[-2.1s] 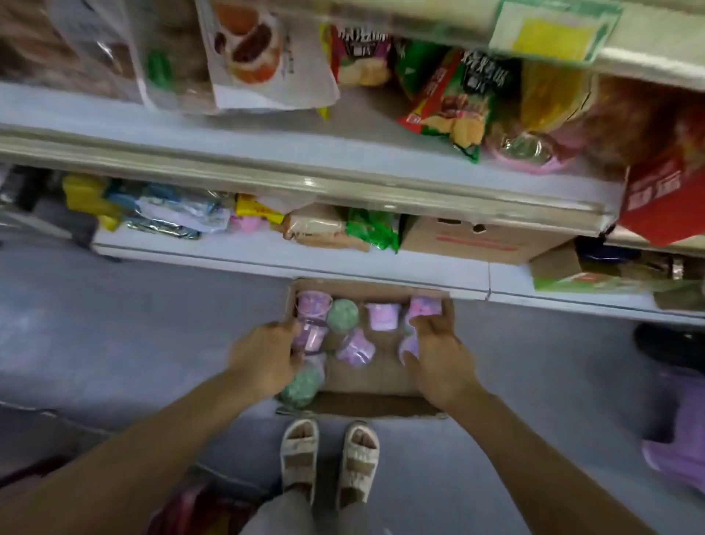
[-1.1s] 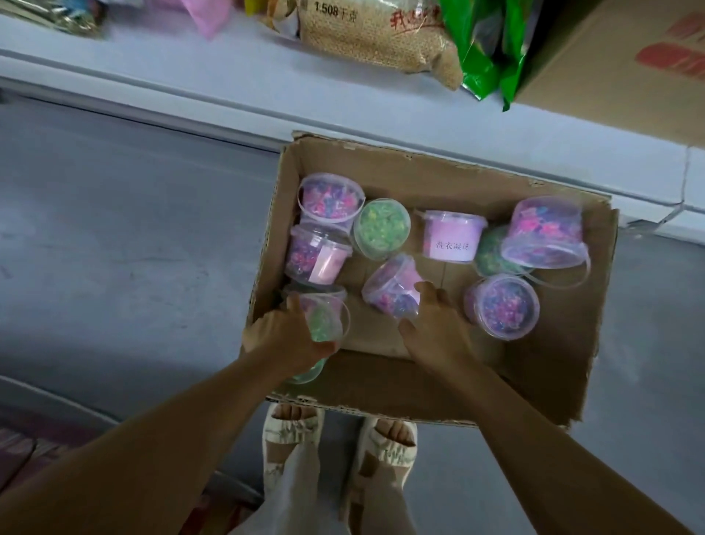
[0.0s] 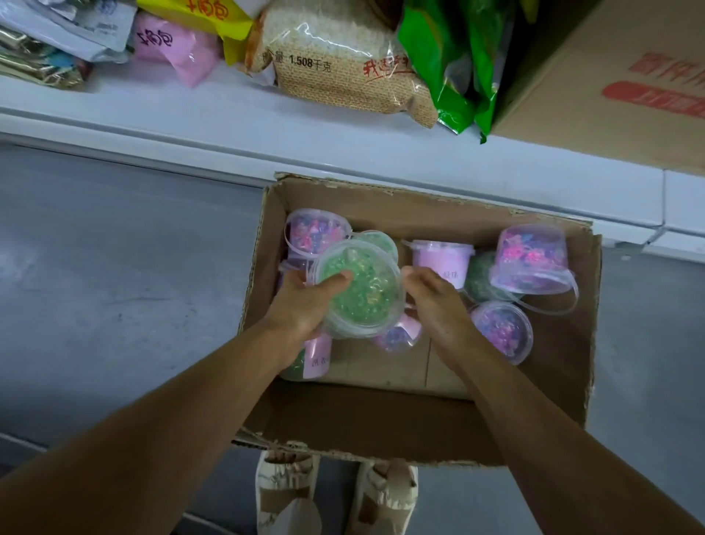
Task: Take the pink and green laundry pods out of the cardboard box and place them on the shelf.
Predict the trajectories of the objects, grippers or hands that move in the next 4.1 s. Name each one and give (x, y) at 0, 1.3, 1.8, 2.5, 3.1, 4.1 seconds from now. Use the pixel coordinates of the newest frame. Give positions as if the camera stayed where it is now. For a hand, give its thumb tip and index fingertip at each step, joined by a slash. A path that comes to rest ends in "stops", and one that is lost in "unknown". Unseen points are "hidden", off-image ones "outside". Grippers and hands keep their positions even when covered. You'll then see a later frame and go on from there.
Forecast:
green laundry pod tub: (357, 287) (320, 258) (325, 268) (334, 290) (339, 243) hidden
pink laundry pod tub: (399, 331) (399, 331) (384, 318) (385, 331) (550, 293) hidden
left hand: (352, 268)/(325, 270) (305, 251)/(280, 259) (311, 260)/(282, 268) (326, 281)/(297, 281) (292, 236)/(251, 251) unknown
right hand: (398, 270)/(393, 276) (404, 259)/(407, 256) (381, 297)/(411, 292) (390, 313)/(402, 320) (554, 281)/(544, 283) unknown

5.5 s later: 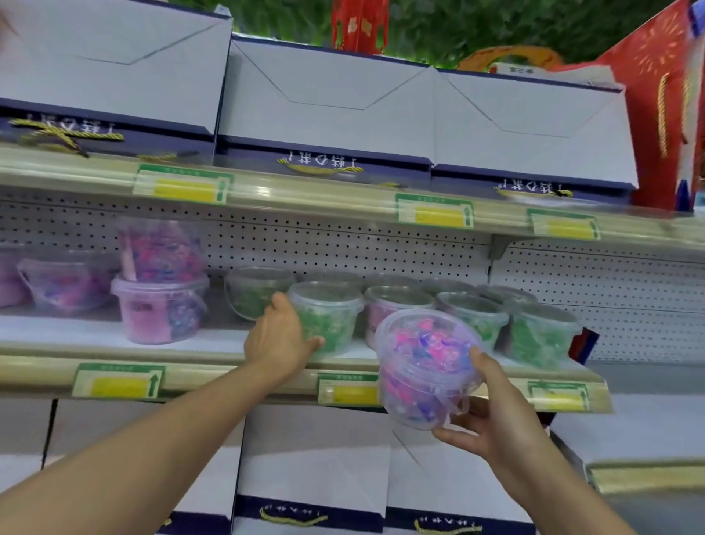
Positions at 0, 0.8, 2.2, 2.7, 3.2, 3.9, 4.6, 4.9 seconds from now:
pink laundry pod tub: (426, 366) (170, 350) (56, 294) stops
left hand: (321, 333)/(285, 309) (103, 320)/(132, 341) (27, 316)/(3, 290) (80, 502)/(92, 445) outside outside outside outside
right hand: (462, 349)/(451, 362) (206, 319)/(198, 333) (40, 346)/(60, 280) (128, 513)/(156, 448) outside outside outside outside

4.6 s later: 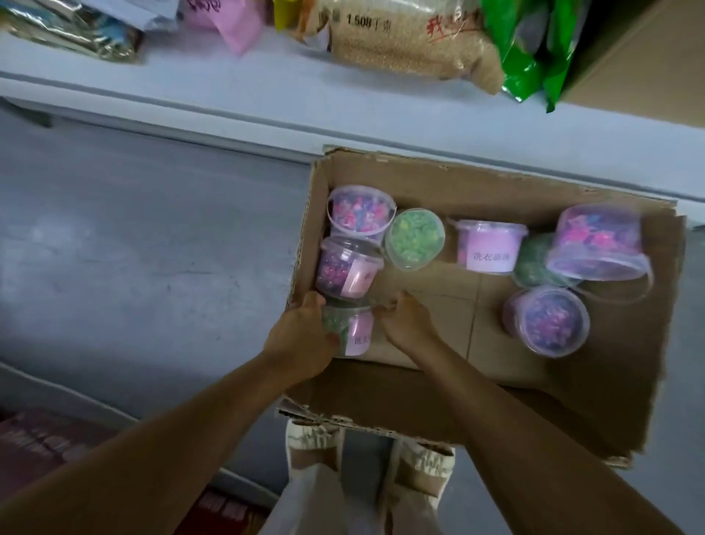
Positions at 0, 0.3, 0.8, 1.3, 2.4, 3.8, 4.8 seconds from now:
green laundry pod tub with pink label: (348, 330) (348, 331) (426, 307) (441, 309) hidden hidden hidden
pink laundry pod tub with pink label: (349, 268) (349, 268) (358, 275) (365, 277) hidden hidden hidden
left hand: (335, 329)/(328, 308) (334, 323)/(328, 292) (362, 258)/(330, 262) (363, 252)/(362, 271) unknown
right hand: (373, 298)/(377, 310) (367, 300)/(363, 315) (433, 306)/(445, 319) (447, 307)/(456, 304) unknown

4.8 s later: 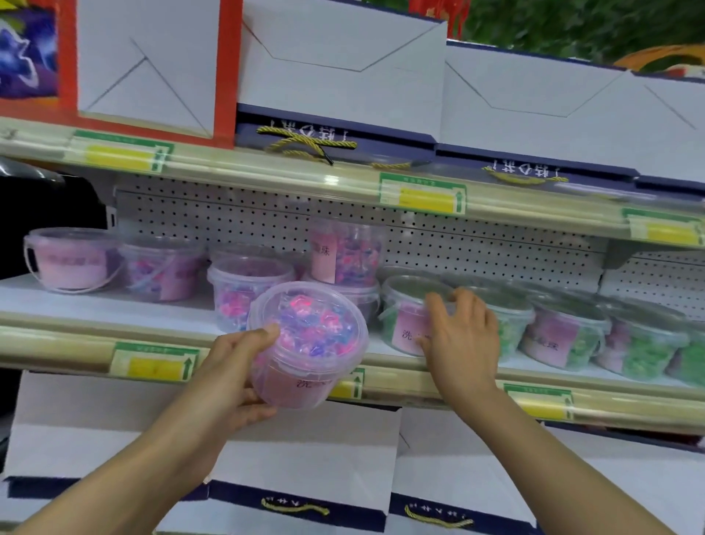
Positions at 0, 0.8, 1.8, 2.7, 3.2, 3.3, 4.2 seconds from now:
pink laundry pod tub with pink label: (306, 343) (164, 292) (176, 281) hidden hidden hidden hidden
left hand: (280, 331)/(276, 329) (112, 269)/(130, 283) (136, 313)/(111, 276) outside outside outside outside
right hand: (428, 364)/(438, 320) (186, 298)/(185, 269) (172, 327)/(167, 266) outside outside outside outside

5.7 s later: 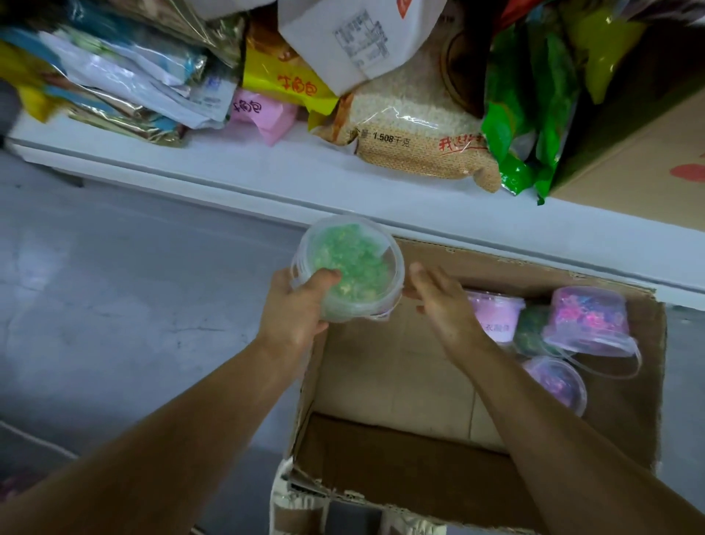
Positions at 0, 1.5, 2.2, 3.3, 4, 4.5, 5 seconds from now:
green laundry pod tub: (349, 268) (269, 199) hidden hidden hidden hidden hidden
left hand: (336, 267)/(325, 261) (215, 191)/(207, 210) unknown
right hand: (409, 257)/(398, 273) (493, 272)/(482, 268) unknown

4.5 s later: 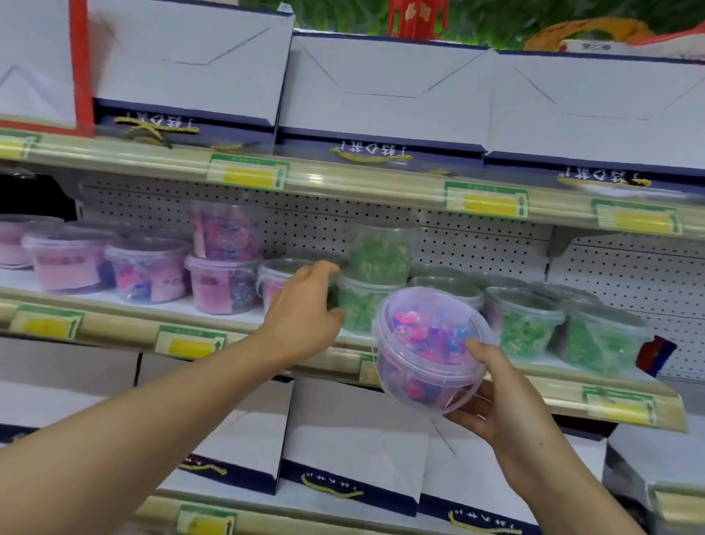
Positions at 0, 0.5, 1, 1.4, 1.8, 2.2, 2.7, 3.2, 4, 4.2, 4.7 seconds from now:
pink laundry pod tub with handle: (431, 350) (136, 311) outside outside outside outside outside hidden hidden hidden hidden
left hand: (337, 306)/(337, 262) (134, 362)/(103, 269) outside outside outside outside (134, 418)/(149, 385) outside outside outside outside
right hand: (460, 343)/(444, 348) (166, 291)/(157, 303) outside outside outside outside (165, 447)/(178, 396) outside outside outside outside

